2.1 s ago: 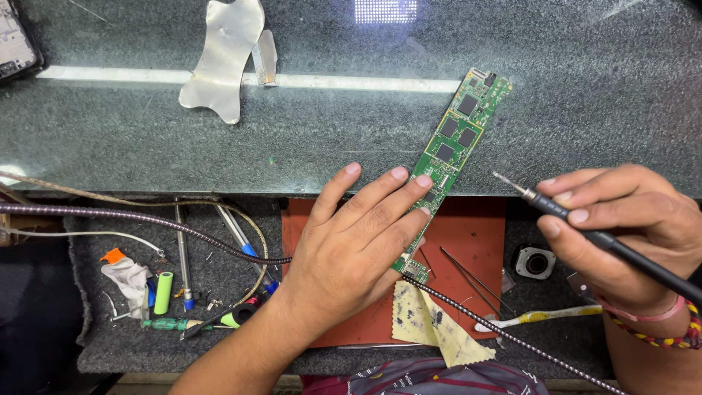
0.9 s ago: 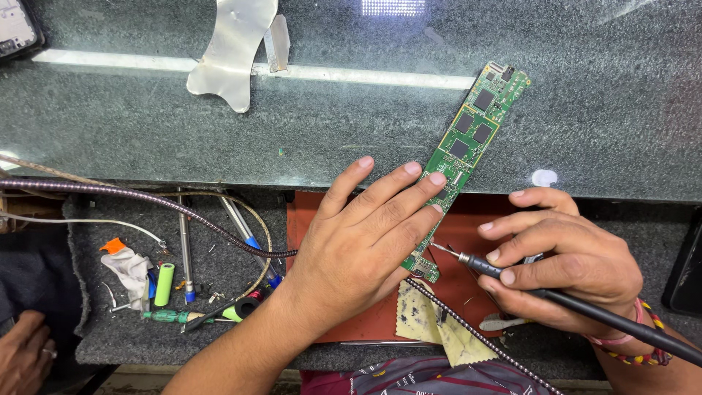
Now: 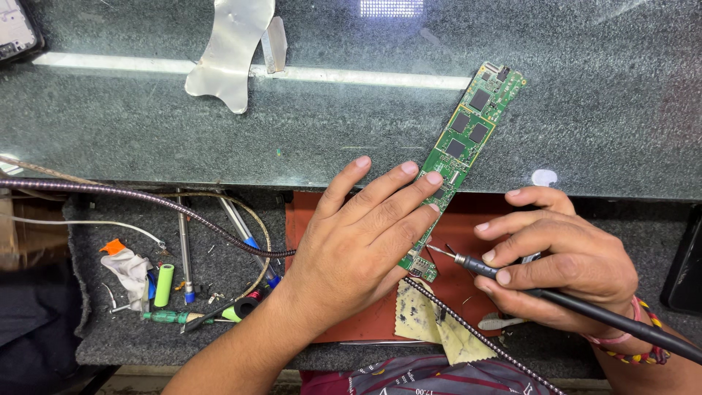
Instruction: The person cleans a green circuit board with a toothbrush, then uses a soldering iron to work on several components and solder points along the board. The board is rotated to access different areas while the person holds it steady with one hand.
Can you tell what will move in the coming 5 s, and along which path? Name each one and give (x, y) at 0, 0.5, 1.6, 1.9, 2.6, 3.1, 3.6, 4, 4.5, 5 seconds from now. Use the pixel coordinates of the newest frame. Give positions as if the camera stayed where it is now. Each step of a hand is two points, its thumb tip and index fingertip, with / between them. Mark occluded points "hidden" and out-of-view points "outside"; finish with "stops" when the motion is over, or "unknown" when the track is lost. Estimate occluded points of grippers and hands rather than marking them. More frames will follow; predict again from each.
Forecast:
black soldering iron: (559, 298) (560, 300) (562, 296) (565, 297) (560, 315) (576, 283) (564, 291) (562, 290) stops
left hand: (412, 256)/(435, 209) (410, 256)/(435, 209) (410, 257)/(435, 209) (410, 257)/(435, 209) (409, 257)/(432, 201) (414, 253)/(435, 183) unknown
right hand: (482, 283)/(509, 277) (480, 285)/(507, 279) (485, 279)/(510, 276) (487, 279)/(518, 276) (496, 299)/(509, 295) (512, 269)/(543, 259) (487, 274)/(520, 267) (486, 272)/(519, 267) (486, 273)/(517, 265) (489, 269)/(524, 261)

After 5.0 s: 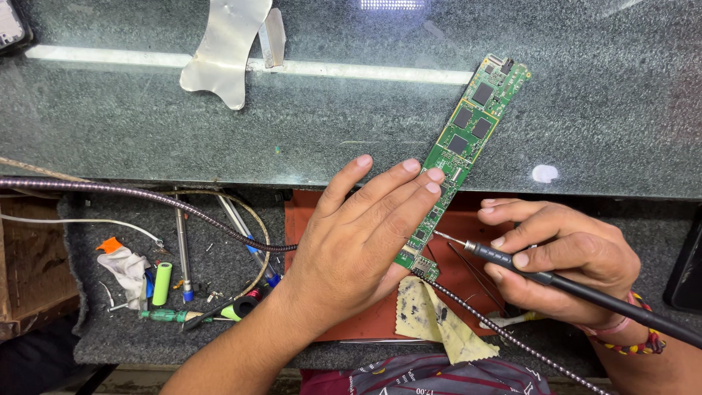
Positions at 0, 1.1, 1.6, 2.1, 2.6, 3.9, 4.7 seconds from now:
green circuit board: hidden (453, 165) (440, 188) (446, 183) (446, 181) (445, 181) hidden
black soldering iron: (565, 284) (570, 281) (639, 230) (621, 241) (612, 245) (604, 244) (607, 248)
right hand: (490, 268)/(526, 261) (496, 260)/(529, 250) (583, 197)/(627, 200) (562, 201)/(602, 206) (551, 206)/(576, 209) (546, 206)/(571, 212) (546, 213)/(573, 219)

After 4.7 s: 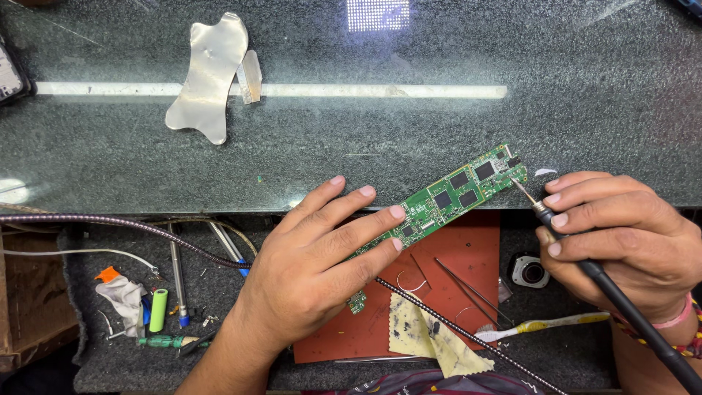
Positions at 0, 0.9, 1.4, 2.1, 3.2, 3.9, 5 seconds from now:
green circuit board: hidden (408, 195) (429, 191) (372, 177) (370, 177) hidden (371, 177)
black soldering iron: (592, 269) (629, 251) (589, 245) (657, 245) (591, 277) stops
right hand: (532, 234)/(556, 241) (591, 233)/(612, 210) (506, 212)/(553, 200) (650, 247)/(601, 214) (529, 264)/(543, 254) stops

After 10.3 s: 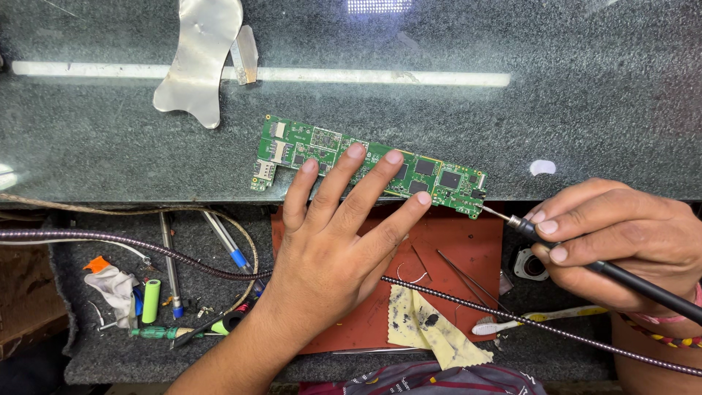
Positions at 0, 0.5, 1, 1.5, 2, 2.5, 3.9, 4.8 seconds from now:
black soldering iron: (601, 267) (601, 267) (602, 265) (603, 266) (609, 259) (590, 265) (583, 263) (581, 261)
right hand: (546, 258)/(560, 254) (547, 258)/(561, 253) (548, 257)/(562, 252) (548, 258)/(564, 254) (552, 249)/(578, 249) (531, 254)/(545, 247) (526, 251)/(538, 243) (524, 251)/(537, 241)

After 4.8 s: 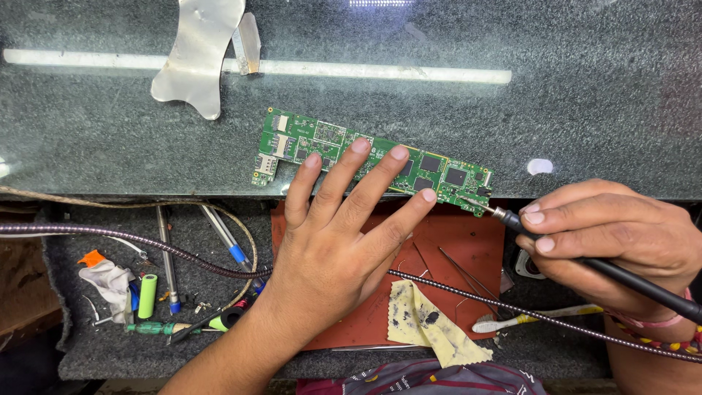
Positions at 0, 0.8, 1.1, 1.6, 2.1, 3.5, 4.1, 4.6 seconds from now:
black soldering iron: (587, 260) (587, 261) (586, 261) (586, 261) (586, 260) (589, 260) (588, 260) (619, 249)
right hand: (529, 249)/(543, 239) (527, 247)/(543, 237) (528, 246)/(543, 237) (527, 248)/(541, 238) (532, 246)/(544, 238) (534, 248)/(546, 239) (533, 248)/(548, 240) (573, 235)/(596, 227)

